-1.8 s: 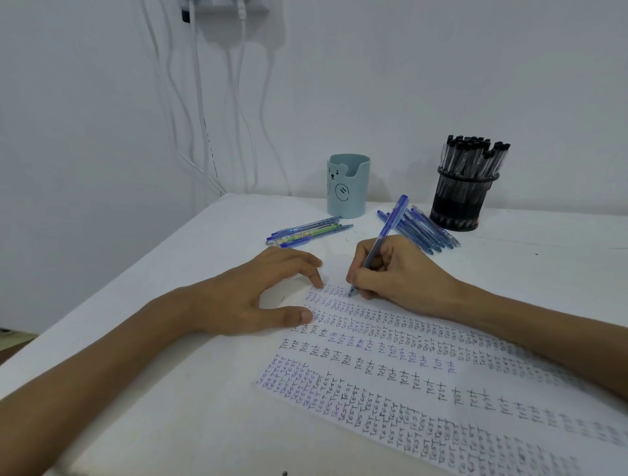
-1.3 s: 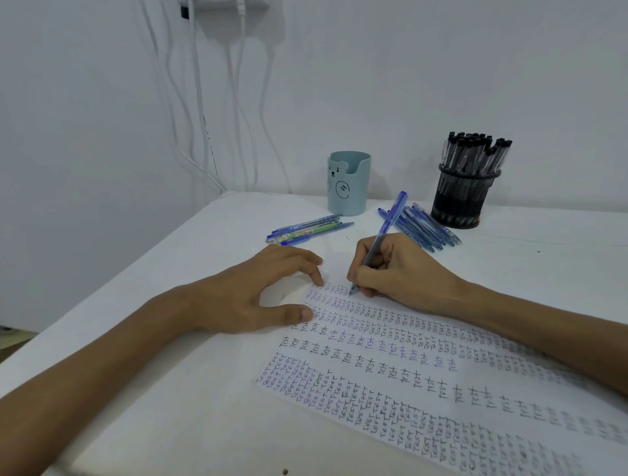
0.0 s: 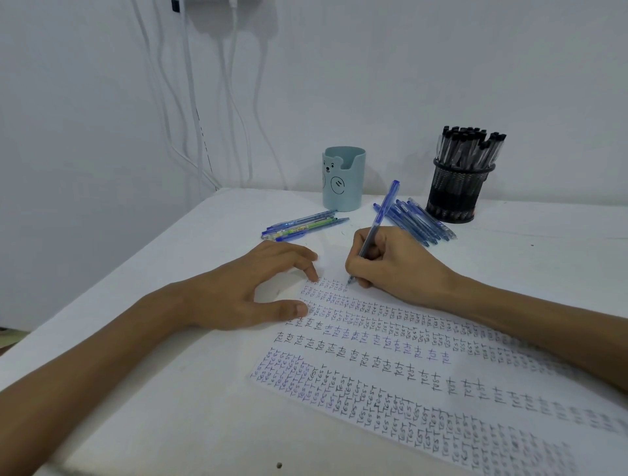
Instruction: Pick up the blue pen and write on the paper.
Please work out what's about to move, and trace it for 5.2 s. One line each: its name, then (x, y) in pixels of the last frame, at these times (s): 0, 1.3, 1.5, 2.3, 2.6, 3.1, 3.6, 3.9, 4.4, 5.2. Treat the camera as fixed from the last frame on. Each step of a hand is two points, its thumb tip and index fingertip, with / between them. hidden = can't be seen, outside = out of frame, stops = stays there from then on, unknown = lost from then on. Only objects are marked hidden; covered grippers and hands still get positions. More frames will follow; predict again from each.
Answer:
blue ballpoint pen: (375, 230) (392, 214) hidden hidden hidden hidden hidden hidden hidden hidden
blue ballpoint pen: (313, 230) (313, 230) (313, 230) (324, 234) (351, 207) (366, 205) (379, 228) (380, 231) (377, 237) (376, 236)
right hand: (348, 267)/(357, 272) (380, 214)/(395, 215) (380, 212)/(398, 206) (339, 231)/(341, 228) (341, 218)/(364, 221) (345, 205)/(369, 222) (349, 242)/(354, 256) (350, 265)/(355, 272) (349, 273)/(355, 279) (349, 274)/(357, 278)

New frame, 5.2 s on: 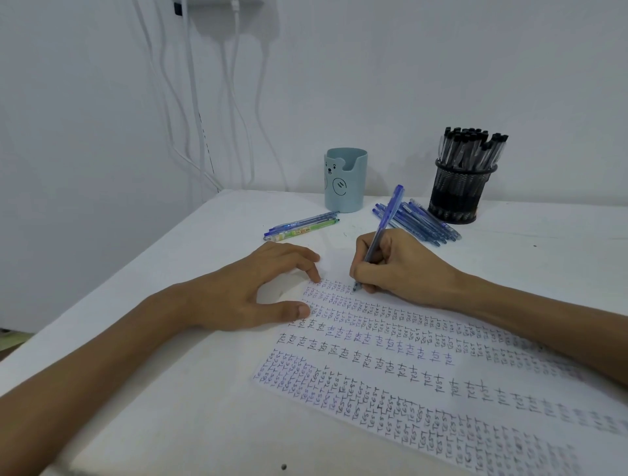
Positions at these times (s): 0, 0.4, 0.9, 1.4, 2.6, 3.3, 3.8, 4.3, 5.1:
blue ballpoint pen: (379, 237) (379, 233) (380, 232) (387, 222) (400, 204) hidden hidden hidden hidden
green pen: (303, 230) (303, 230) (303, 230) (303, 230) (303, 230) (303, 230) (316, 215) (365, 208) (379, 239)
right hand: (352, 274)/(359, 278) (351, 270)/(360, 275) (352, 268)/(361, 273) (358, 229)/(355, 234) (375, 210)/(398, 205) (326, 222)/(315, 211) (345, 214)/(334, 206) (360, 221)/(373, 215) (357, 267)/(364, 276)

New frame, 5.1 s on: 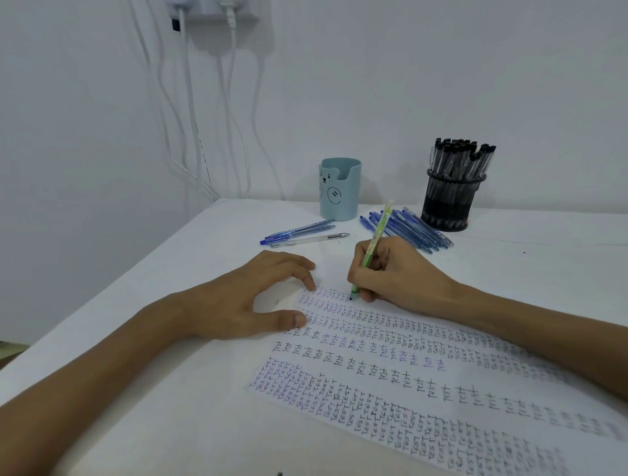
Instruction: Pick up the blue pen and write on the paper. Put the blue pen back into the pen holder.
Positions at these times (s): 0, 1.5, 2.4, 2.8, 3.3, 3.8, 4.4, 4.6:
green pen: (372, 249) (372, 247) outside hidden hidden hidden hidden hidden
left hand: (300, 320)/(315, 289) (301, 319)/(315, 290) (544, 405)/(516, 384) unknown
right hand: (351, 276)/(359, 285) (351, 269)/(363, 279) (592, 349)/(616, 424) unknown

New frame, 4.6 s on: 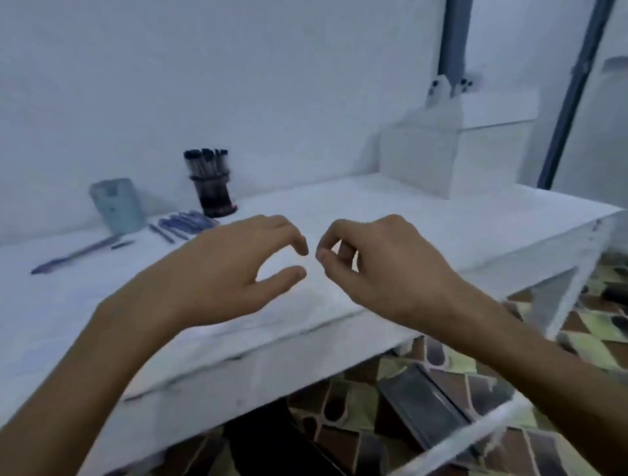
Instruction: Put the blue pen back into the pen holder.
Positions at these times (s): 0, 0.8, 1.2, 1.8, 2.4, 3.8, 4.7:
white pen: (98, 252) (100, 228) (101, 215) (132, 235) (133, 240) (127, 231) (587, 457)
left hand: (307, 267)/(313, 252) (63, 289)/(75, 270) (77, 311)/(89, 283) (81, 312)/(92, 282) (79, 310)/(92, 284) (76, 280)/(90, 271) outside/(533, 463)
right hand: (322, 248)/(323, 253) (102, 242)/(101, 237) (105, 229)/(117, 227) (116, 262)/(120, 266) (118, 269)/(122, 273) (103, 248)/(134, 266) outside

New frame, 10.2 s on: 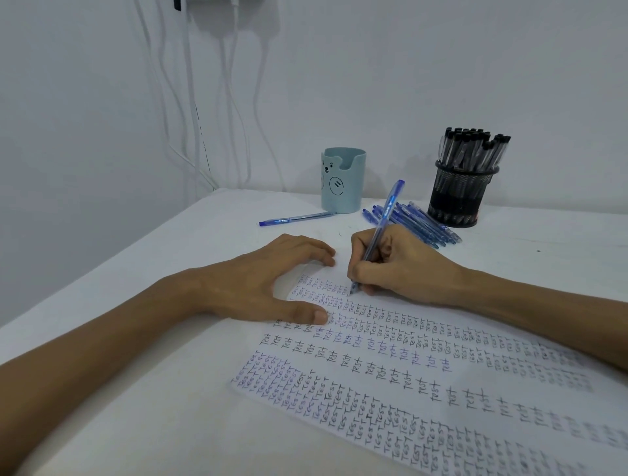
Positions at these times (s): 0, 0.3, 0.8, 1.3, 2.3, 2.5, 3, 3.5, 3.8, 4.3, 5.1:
blue ballpoint pen: (378, 236) (378, 234) (376, 233) (379, 230) (374, 227) (378, 231) (396, 213) hidden hidden hidden hidden
blue ballpoint pen: (297, 219) (297, 219) (297, 219) (297, 219) (297, 219) (297, 219) (297, 219) (297, 219) (297, 219) (343, 201) (383, 224)
right hand: (350, 271)/(358, 278) (350, 271)/(358, 276) (348, 271)/(358, 277) (348, 268)/(359, 275) (372, 200)/(358, 228) (376, 207)/(355, 233) (387, 212)/(406, 216) (334, 208)/(325, 205) (311, 208)/(304, 204) (334, 205)/(362, 214) (357, 220)/(351, 248)

